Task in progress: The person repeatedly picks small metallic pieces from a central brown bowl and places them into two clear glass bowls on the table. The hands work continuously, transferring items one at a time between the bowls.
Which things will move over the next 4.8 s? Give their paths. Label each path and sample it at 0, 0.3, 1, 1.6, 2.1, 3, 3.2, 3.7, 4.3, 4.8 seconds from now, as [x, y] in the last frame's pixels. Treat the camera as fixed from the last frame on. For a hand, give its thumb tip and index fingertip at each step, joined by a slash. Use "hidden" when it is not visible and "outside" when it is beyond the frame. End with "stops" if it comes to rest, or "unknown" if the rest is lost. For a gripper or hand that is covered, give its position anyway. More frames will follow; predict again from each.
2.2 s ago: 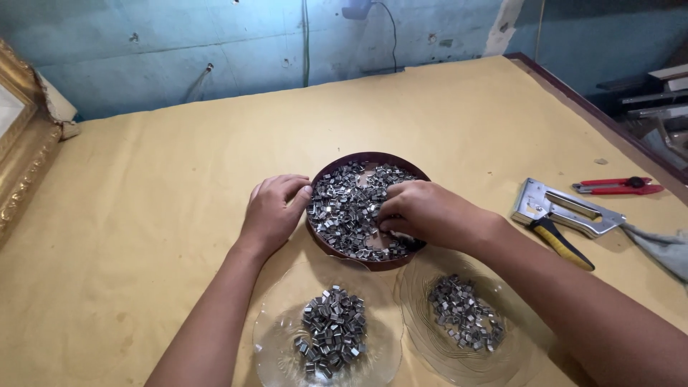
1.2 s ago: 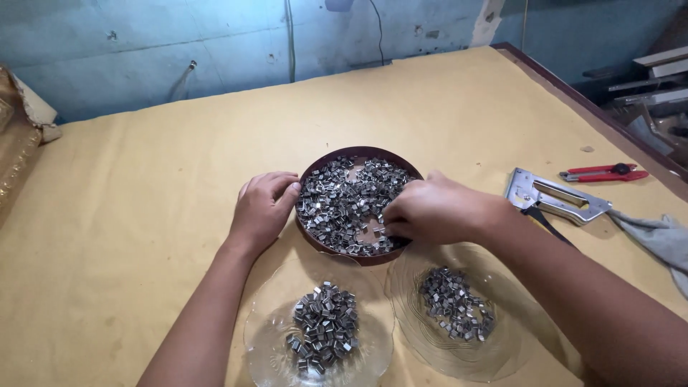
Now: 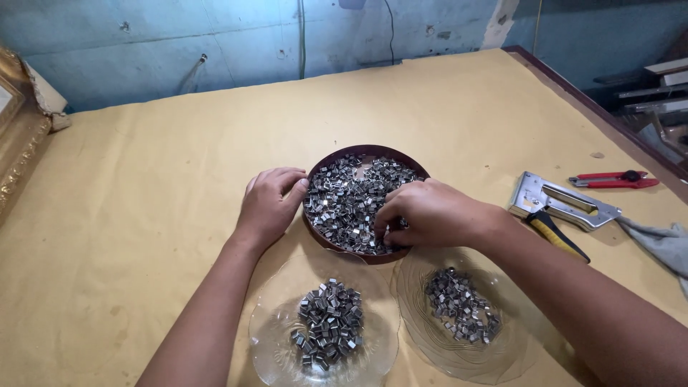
right hand: [387, 240]/[390, 236] [379, 234]/[383, 233] [400, 230]/[398, 225] [403, 221]/[408, 216] [408, 213]/[400, 202] [415, 210]/[409, 206] [400, 216]/[397, 217] [397, 222]/[391, 219] [403, 224]/[398, 218] [401, 229]/[398, 221]

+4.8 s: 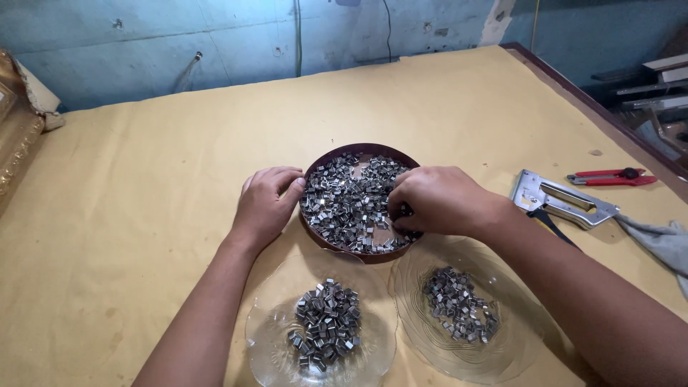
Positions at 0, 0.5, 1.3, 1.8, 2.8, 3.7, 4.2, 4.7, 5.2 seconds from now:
small metal piece: [392, 223] [428, 226] hidden hidden hidden hidden hidden hidden hidden
small metal piece: hidden hidden hidden hidden hidden hidden [392, 197] [396, 199] [413, 197]
right hand: [399, 227]/[395, 219] [430, 225]/[434, 225] [397, 206]/[392, 204] [394, 214]/[393, 208] [399, 216]/[397, 215] [402, 212]/[399, 208] [401, 200]/[402, 200] [396, 206]/[405, 204] [419, 203]/[425, 208]

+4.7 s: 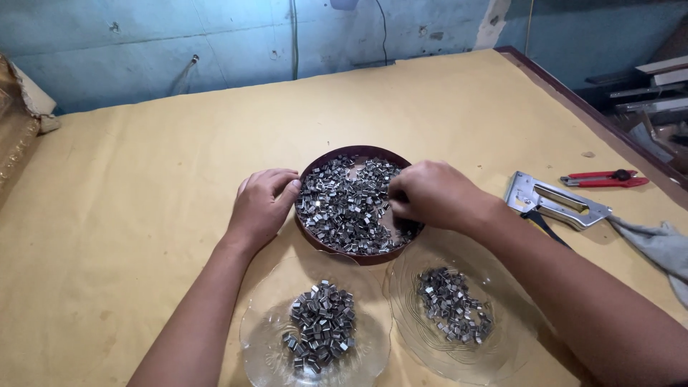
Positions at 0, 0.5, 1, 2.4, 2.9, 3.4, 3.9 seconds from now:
small metal piece: [390, 201] [406, 199] hidden hidden hidden hidden hidden
small metal piece: hidden hidden hidden hidden hidden [396, 228] [397, 204]
right hand: [390, 208]/[399, 206] [412, 205]/[418, 210] [422, 202]/[416, 210] [393, 229]/[394, 222] [403, 218]/[397, 208] [402, 230]/[401, 225] [401, 203]/[403, 212]

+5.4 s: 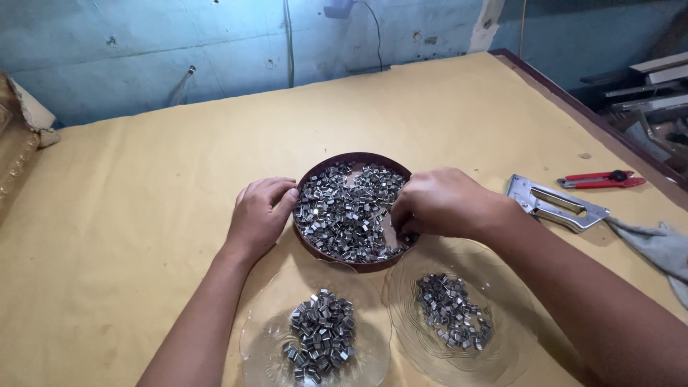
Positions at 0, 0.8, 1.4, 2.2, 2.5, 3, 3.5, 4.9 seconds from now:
left hand: [295, 190]/[300, 189] [295, 191]/[301, 189] [295, 191]/[301, 190] [293, 191]/[299, 190] [293, 190]/[298, 190] [294, 193]/[298, 190] [306, 189]/[313, 170] [393, 229]/[397, 228]
right hand: [406, 232]/[401, 231] [405, 236]/[400, 231] [393, 216]/[392, 219] [389, 240]/[389, 231] [392, 230]/[394, 223] [457, 239]/[434, 242] [413, 177]/[409, 182] [413, 183]/[411, 190]

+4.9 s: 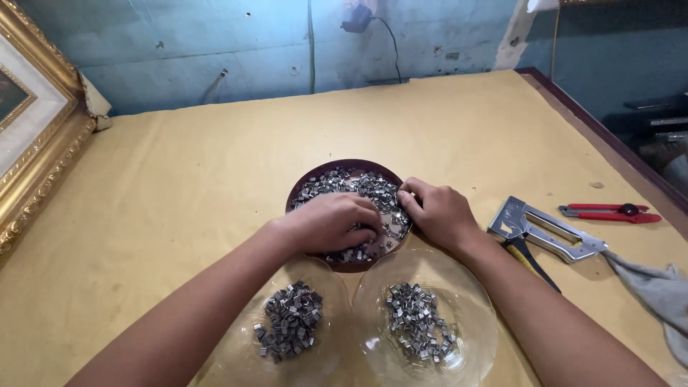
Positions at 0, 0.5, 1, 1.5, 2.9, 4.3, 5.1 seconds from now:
left hand: [374, 235]/[379, 235] [385, 234]/[383, 232] [387, 228]/[380, 223] [385, 234]/[386, 233] [377, 231]/[382, 231] [379, 243]/[382, 245] [384, 224]/[383, 222]

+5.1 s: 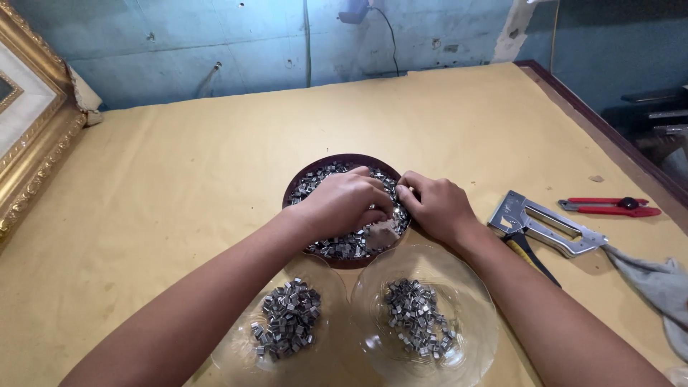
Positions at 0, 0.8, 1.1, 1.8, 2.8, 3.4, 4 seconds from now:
small metal piece: [389, 216] [413, 249] hidden hidden hidden hidden hidden
small metal piece: hidden hidden hidden hidden hidden [392, 222] [373, 203]
left hand: [383, 219]/[383, 217] [404, 251]/[405, 246] [396, 232]/[408, 217] [373, 230]/[372, 227] [392, 231]/[392, 227] [388, 219]/[394, 217] [367, 206]/[376, 203]

